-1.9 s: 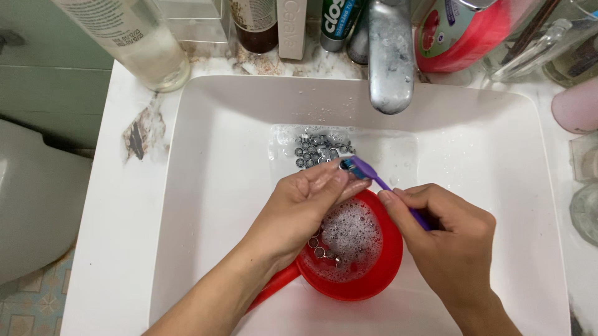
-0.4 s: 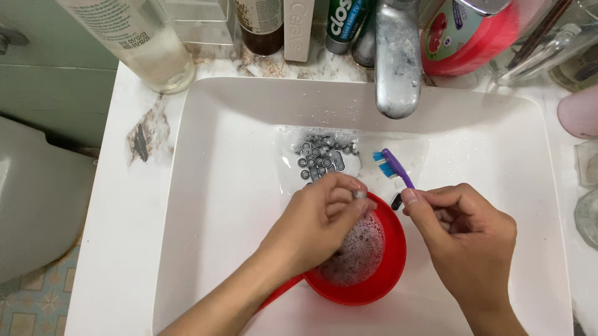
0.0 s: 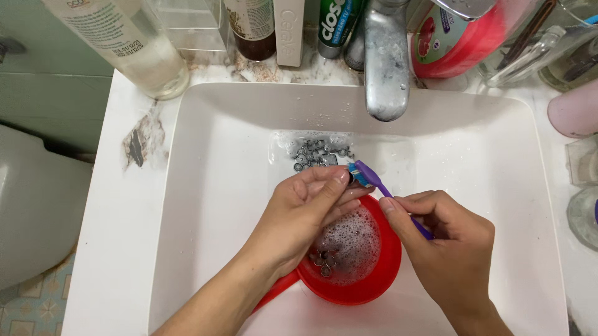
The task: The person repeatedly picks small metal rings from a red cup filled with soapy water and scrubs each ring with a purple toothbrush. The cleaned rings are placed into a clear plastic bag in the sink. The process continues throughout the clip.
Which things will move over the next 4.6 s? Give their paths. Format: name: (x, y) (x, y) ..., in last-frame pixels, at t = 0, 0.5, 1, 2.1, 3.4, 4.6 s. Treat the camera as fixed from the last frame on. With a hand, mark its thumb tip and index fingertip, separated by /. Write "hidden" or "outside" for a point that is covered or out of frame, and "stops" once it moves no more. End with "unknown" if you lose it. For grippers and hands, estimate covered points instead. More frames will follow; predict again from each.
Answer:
purple toothbrush: (387, 195) (378, 200) (384, 197) (382, 195) (400, 182) (378, 198)
left hand: (345, 176)/(352, 172) (344, 184)/(334, 178) (351, 185)/(344, 175) (345, 173)/(341, 173) (323, 288)/(337, 282) (342, 181)/(365, 173)
right hand: (387, 207)/(393, 209) (375, 214)/(381, 219) (381, 209)/(391, 216) (380, 209)/(381, 215) (400, 196)/(409, 216) (373, 207)/(381, 219)

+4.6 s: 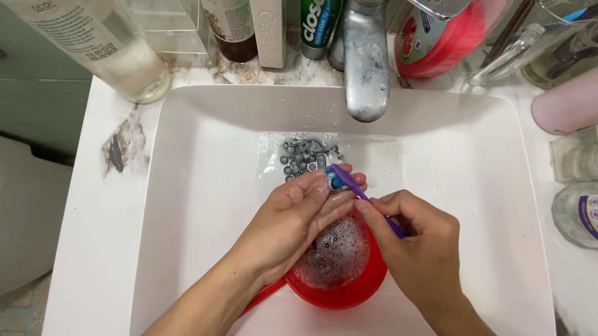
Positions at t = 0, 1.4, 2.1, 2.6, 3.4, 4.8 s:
purple toothbrush: (365, 199) (385, 183) (389, 184) (360, 203) (358, 204) (386, 184)
small metal ring: hidden hidden (344, 228) (331, 188) (337, 179) hidden
left hand: (329, 182)/(352, 174) (316, 289)/(336, 250) (341, 219)/(347, 214) (334, 196)/(340, 169) (328, 190)/(343, 172) (338, 226)/(358, 217)
right hand: (361, 208)/(369, 220) (383, 195)/(390, 208) (385, 198)/(392, 208) (356, 212)/(364, 228) (357, 212)/(370, 233) (384, 196)/(393, 217)

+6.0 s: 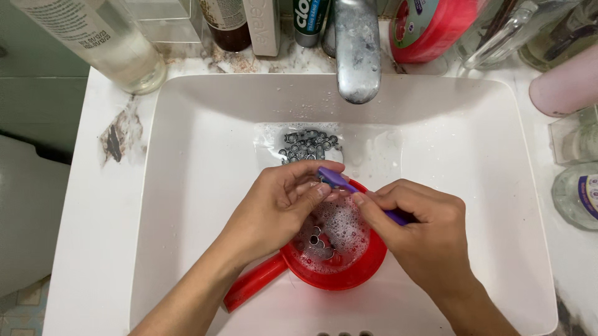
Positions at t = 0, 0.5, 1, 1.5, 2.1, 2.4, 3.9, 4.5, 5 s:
purple toothbrush: (359, 194) (370, 189) (383, 178) (379, 176) (383, 175) (374, 189) (363, 193) (387, 172) (381, 173)
small metal ring: hidden hidden hidden hidden hidden (342, 192) (324, 184) hidden hidden
left hand: (329, 187)/(346, 169) (327, 188)/(342, 165) (317, 168)/(275, 123) (313, 278)/(326, 269) (333, 237)/(354, 224) (340, 188)/(342, 193) (325, 184)/(332, 177) (332, 204)/(350, 205) (311, 280)/(321, 278)
right hand: (358, 198)/(368, 215) (371, 194)/(380, 210) (383, 184)/(387, 199) (380, 182)/(385, 198) (384, 183)/(388, 199) (374, 199)/(381, 213) (359, 199)/(367, 209) (386, 180)/(394, 192) (381, 182)/(387, 193)

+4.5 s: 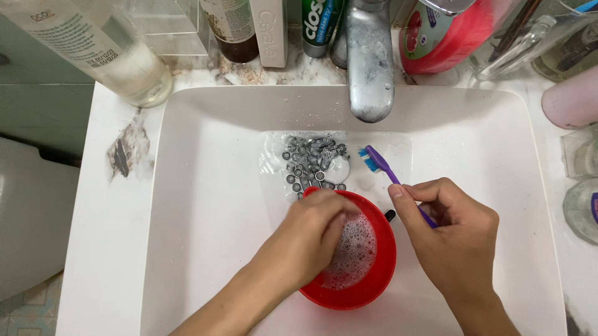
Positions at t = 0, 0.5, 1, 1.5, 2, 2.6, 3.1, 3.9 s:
purple toothbrush: (396, 184) (390, 184) (370, 207) (373, 203) (377, 199) (394, 186) (390, 185) (381, 199)
left hand: (340, 215)/(358, 215) (317, 287)/(326, 284) (343, 205)/(345, 177) (342, 200)/(339, 167) (340, 196)/(338, 167) (322, 185)/(329, 162) (318, 285)/(328, 274) (340, 182)/(338, 182)
right hand: (395, 191)/(403, 204) (389, 194)/(395, 205) (370, 215)/(377, 227) (372, 211)/(378, 219) (374, 207)/(383, 214) (390, 195)/(398, 202) (387, 195)/(395, 203) (379, 212)/(384, 213)

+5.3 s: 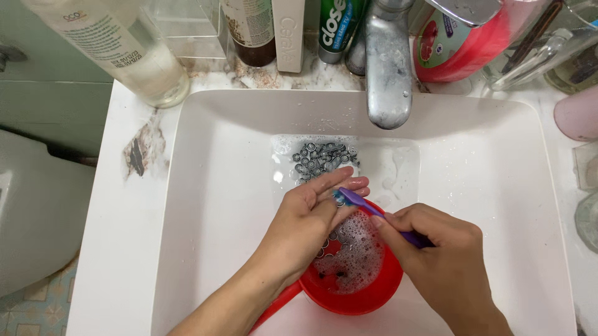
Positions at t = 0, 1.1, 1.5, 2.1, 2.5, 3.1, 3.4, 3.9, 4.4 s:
purple toothbrush: (379, 215) (374, 215) (372, 218) (369, 219) (367, 217) (361, 215) (352, 226) (389, 200) (412, 195)
small metal ring: (338, 200) (336, 192) (332, 195) (328, 201) (329, 203) (326, 200) (324, 204) hidden hidden
left hand: (334, 200)/(353, 171) (341, 193)/(363, 174) (326, 169)/(334, 182) (312, 158)/(359, 176) (311, 162)/(356, 173) (305, 159)/(349, 165) (309, 160)/(348, 167) (308, 177)/(296, 157) (352, 223)/(372, 221)
right hand: (378, 224)/(390, 238) (371, 223)/(378, 233) (370, 230)/(375, 236) (367, 228)/(373, 235) (363, 224)/(371, 231) (358, 224)/(370, 236) (350, 235)/(369, 252) (383, 214)/(389, 212) (406, 207)/(415, 212)

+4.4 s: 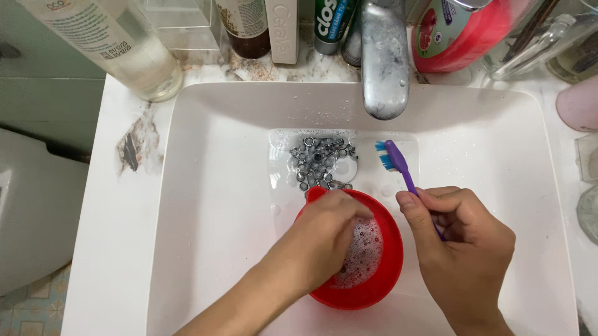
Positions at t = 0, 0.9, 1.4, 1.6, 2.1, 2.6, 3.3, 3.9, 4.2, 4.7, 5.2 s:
purple toothbrush: (411, 188) (404, 189) (363, 211) (358, 210) (361, 207) (380, 202) (347, 226) (348, 218) (363, 212) (389, 193) (398, 185)
small metal ring: hidden hidden (330, 195) (330, 192) (329, 189) (318, 190) (311, 211) (312, 203) (318, 191) hidden hidden
left hand: (351, 218)/(371, 215) (347, 192)/(368, 189) (317, 163)/(347, 167) (314, 163)/(344, 165) (327, 174)/(344, 165) (316, 165)/(334, 160) (298, 152)/(351, 165) (299, 160)/(348, 165) (287, 156)/(328, 153) (322, 166)/(327, 149) (326, 291)/(346, 262)
right hand: (405, 200)/(414, 205) (397, 199)/(407, 203) (359, 218)/(368, 230) (356, 220)/(365, 230) (358, 216)/(369, 231) (380, 219)/(381, 227) (344, 234)/(362, 245) (347, 226)/(360, 238) (363, 222)/(373, 231) (385, 206)/(390, 209) (392, 200)/(399, 203)

